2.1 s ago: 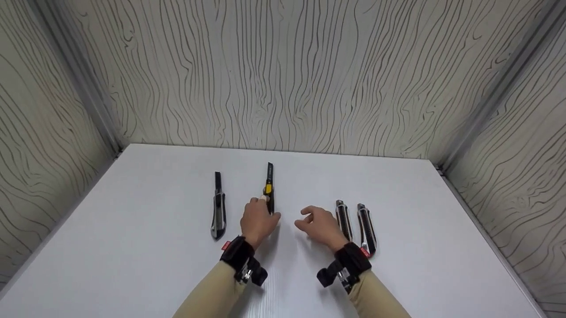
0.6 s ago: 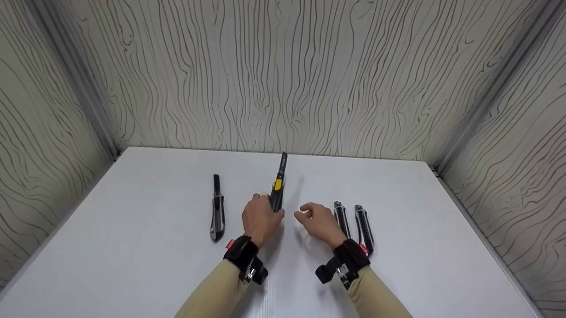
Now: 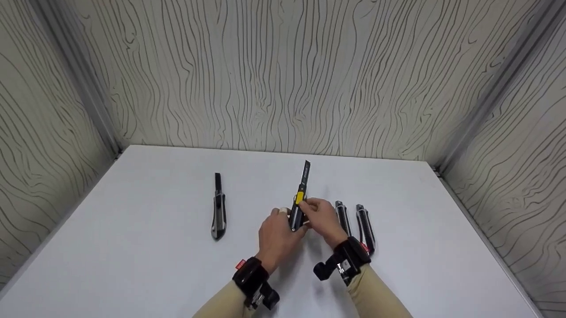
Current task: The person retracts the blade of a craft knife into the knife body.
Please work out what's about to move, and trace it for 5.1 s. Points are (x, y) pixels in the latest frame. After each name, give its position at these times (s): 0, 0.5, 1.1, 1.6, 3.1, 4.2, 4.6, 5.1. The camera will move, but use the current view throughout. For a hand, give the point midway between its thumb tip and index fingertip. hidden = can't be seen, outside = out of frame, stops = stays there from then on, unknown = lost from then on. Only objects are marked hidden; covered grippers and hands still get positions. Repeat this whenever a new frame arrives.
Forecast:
black craft knife with yellow slider: (299, 204) (300, 211) (304, 219) stops
left hand: (306, 232) (302, 229) (307, 243) stops

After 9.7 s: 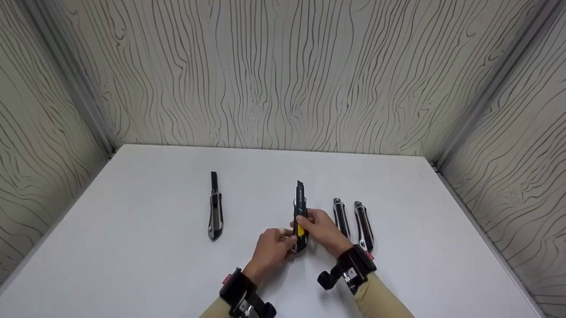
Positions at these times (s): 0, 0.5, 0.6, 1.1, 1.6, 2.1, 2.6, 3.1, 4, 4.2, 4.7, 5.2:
black craft knife with yellow slider: (300, 218) (300, 217) (299, 217) (299, 217) (300, 215) (299, 216) (299, 216) (298, 216) (301, 219) (303, 220) (309, 223) (311, 224)
right hand: (303, 225) (303, 225) (302, 225) (302, 225) (301, 225) (301, 225) (300, 226) (300, 226) (301, 231) (302, 233) (310, 230) (314, 233)

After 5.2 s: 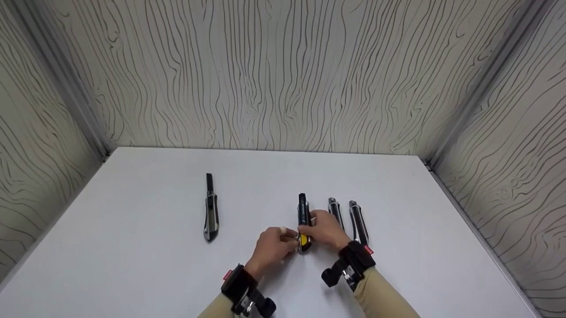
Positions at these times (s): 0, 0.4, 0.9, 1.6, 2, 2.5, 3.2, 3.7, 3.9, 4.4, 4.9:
black craft knife with yellow slider: (303, 223) (305, 224) (306, 227) (305, 243) stops
silver and black craft knife: (211, 214) (211, 214) (211, 214) (211, 214) (211, 214) (213, 207) (246, 209) (281, 223) (283, 223) (282, 228) (282, 228)
left hand: (305, 246) (305, 246) (306, 246) (289, 234) (230, 212) (223, 224) (255, 223) (292, 234) (293, 230) (287, 243) (289, 245)
right hand: (309, 232) (310, 233) (313, 238) (317, 231) (306, 223) (279, 231) (283, 223) (292, 218) (293, 219) (291, 217) (289, 214)

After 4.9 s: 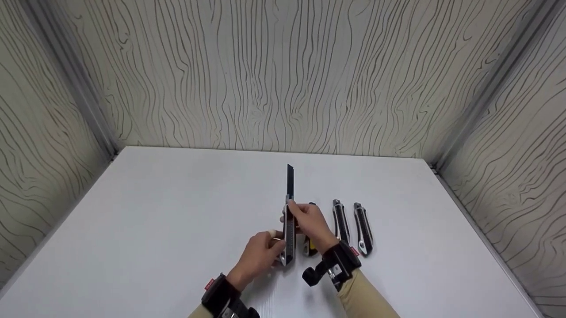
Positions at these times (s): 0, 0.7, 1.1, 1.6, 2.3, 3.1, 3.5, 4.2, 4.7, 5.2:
silver and black craft knife: (289, 227) (286, 228) (286, 227) (285, 225) (283, 219) stops

